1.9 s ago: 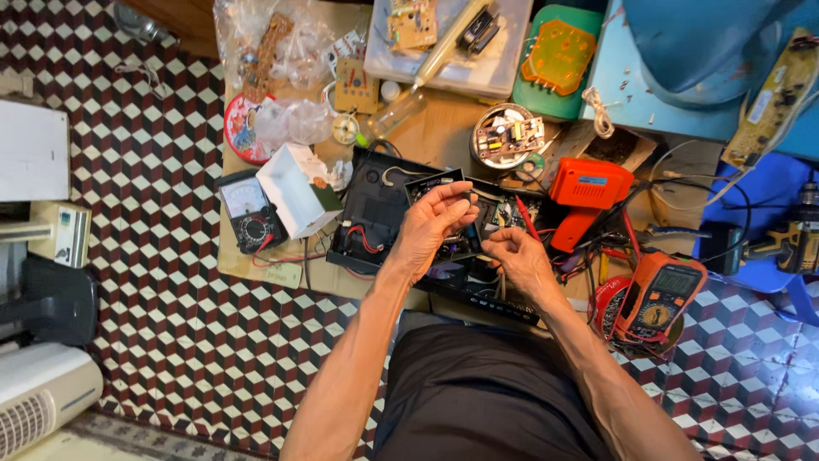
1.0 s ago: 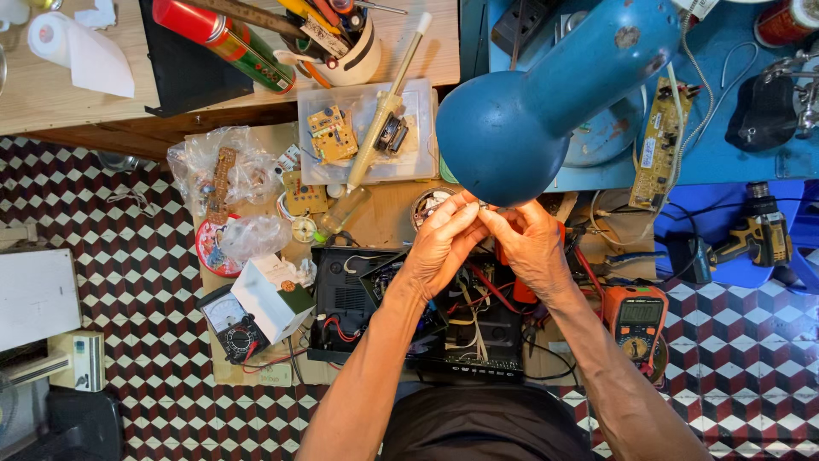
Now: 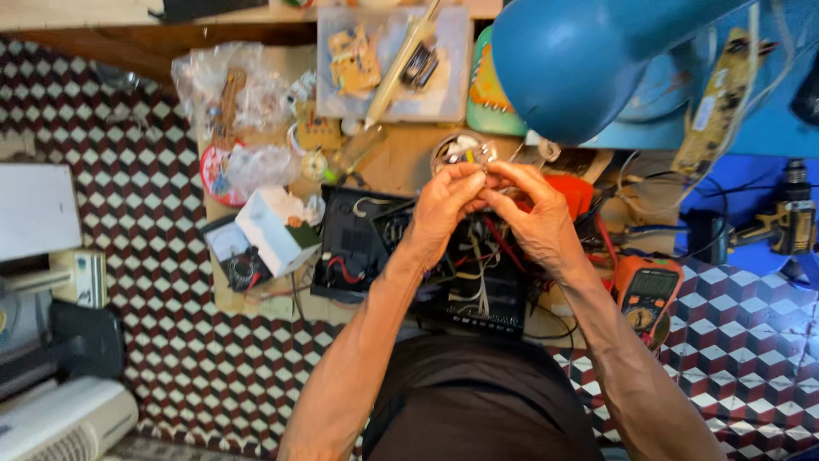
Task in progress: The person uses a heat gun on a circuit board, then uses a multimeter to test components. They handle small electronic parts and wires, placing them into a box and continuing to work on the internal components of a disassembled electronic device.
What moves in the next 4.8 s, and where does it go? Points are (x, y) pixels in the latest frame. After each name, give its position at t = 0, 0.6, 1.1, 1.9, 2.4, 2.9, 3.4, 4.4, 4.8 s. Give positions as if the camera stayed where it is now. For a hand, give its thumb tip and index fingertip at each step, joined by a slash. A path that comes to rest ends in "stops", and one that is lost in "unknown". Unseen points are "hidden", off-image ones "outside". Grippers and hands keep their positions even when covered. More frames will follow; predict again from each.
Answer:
left hand: (476, 180)/(481, 169) (418, 280)/(411, 272) (415, 256)/(405, 246) (418, 250)/(404, 246) (413, 265)/(407, 257) (407, 257)/(402, 253) (420, 271)/(413, 274) (387, 257)/(400, 249) (393, 258)/(408, 254)
right hand: (491, 199)/(490, 169) (456, 278)/(457, 268) (456, 274)/(457, 260) stops

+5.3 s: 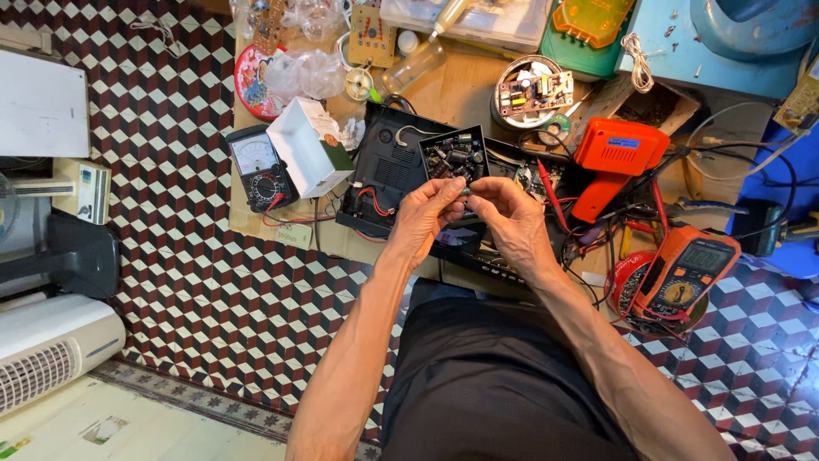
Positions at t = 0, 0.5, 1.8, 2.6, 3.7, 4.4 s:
small greenish capacitor: (466, 191) (470, 193) (470, 196) (482, 199) stops
left hand: (453, 183)/(459, 186) (455, 185)/(468, 188) (456, 191)/(466, 195) (444, 227)/(441, 213) (472, 246)/(455, 207) (481, 228)/(465, 209)
right hand: (474, 201)/(475, 189) (480, 198)/(480, 192) (480, 200)/(478, 196) (486, 198)/(484, 197) (488, 199)/(485, 196) (495, 195)/(489, 194)

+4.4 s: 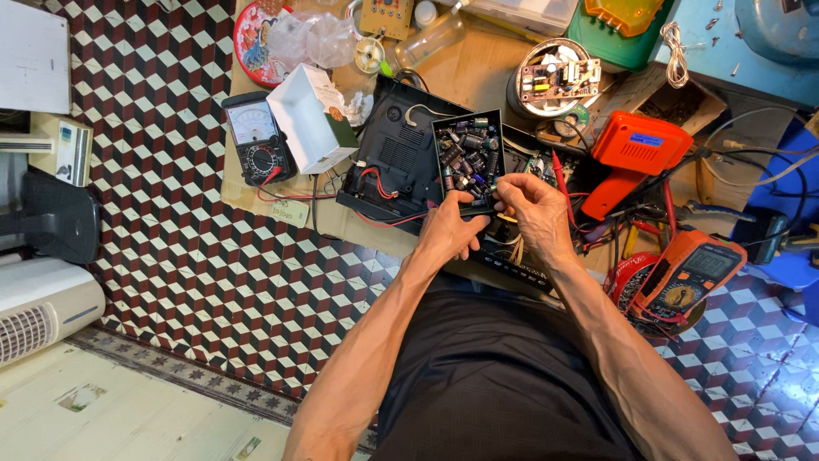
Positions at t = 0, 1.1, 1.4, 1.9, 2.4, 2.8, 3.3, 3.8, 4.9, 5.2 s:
small dark capacitor: hidden hidden hidden hidden (466, 175) (483, 183) (496, 150) (536, 143) hidden hidden
left hand: (486, 219)/(470, 198) (488, 215)/(446, 184) (488, 232)/(460, 187) (467, 189)/(452, 178) (472, 177)/(459, 178) (481, 191)/(476, 183) (491, 161)/(493, 142) (510, 143)/(529, 139) (458, 171)/(451, 140) (454, 209)/(457, 180)
right hand: (504, 185)/(497, 184) (497, 191)/(493, 187) (500, 188)/(493, 186) (500, 186)/(492, 184) (502, 184)/(495, 184) (499, 179)/(487, 179) (511, 163)/(509, 151) (546, 156)/(551, 136) (500, 195)/(503, 177) (500, 193)/(504, 175)

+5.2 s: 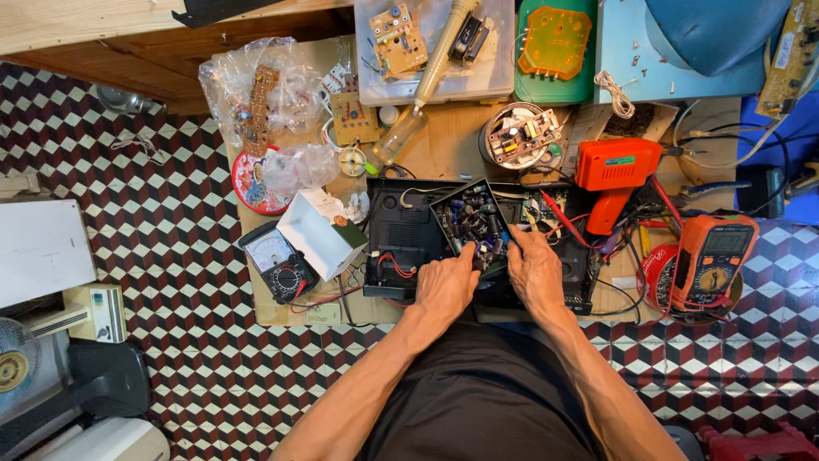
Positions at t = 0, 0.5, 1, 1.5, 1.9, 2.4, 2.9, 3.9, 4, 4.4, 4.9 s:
small black box of capacitors: (472, 229) (472, 228) (471, 227) (469, 230) (469, 232) (471, 230) (468, 229) (507, 200) stops
small black cylindrical capacitor: hidden hidden hidden hidden hidden (479, 211) (478, 214) (592, 85) stops
left hand: (476, 271)/(469, 244) (484, 224)/(477, 190) (488, 250)/(490, 222) (476, 239)/(476, 229) (483, 218)/(476, 199) (489, 217)/(479, 204) (486, 217)/(478, 209) (575, 81)/(582, 79) (577, 79)/(582, 79) (575, 79)/(577, 82) (576, 92)/(575, 88)
right hand: (512, 243)/(509, 225) (513, 246)/(508, 228) (510, 244)/(510, 220) (515, 263)/(502, 221) (505, 270)/(491, 235) (502, 267)/(492, 234) (504, 255)/(504, 227) (612, 82)/(606, 71) (610, 83)/(604, 72) (605, 84)/(599, 74) (597, 83)/(593, 77)

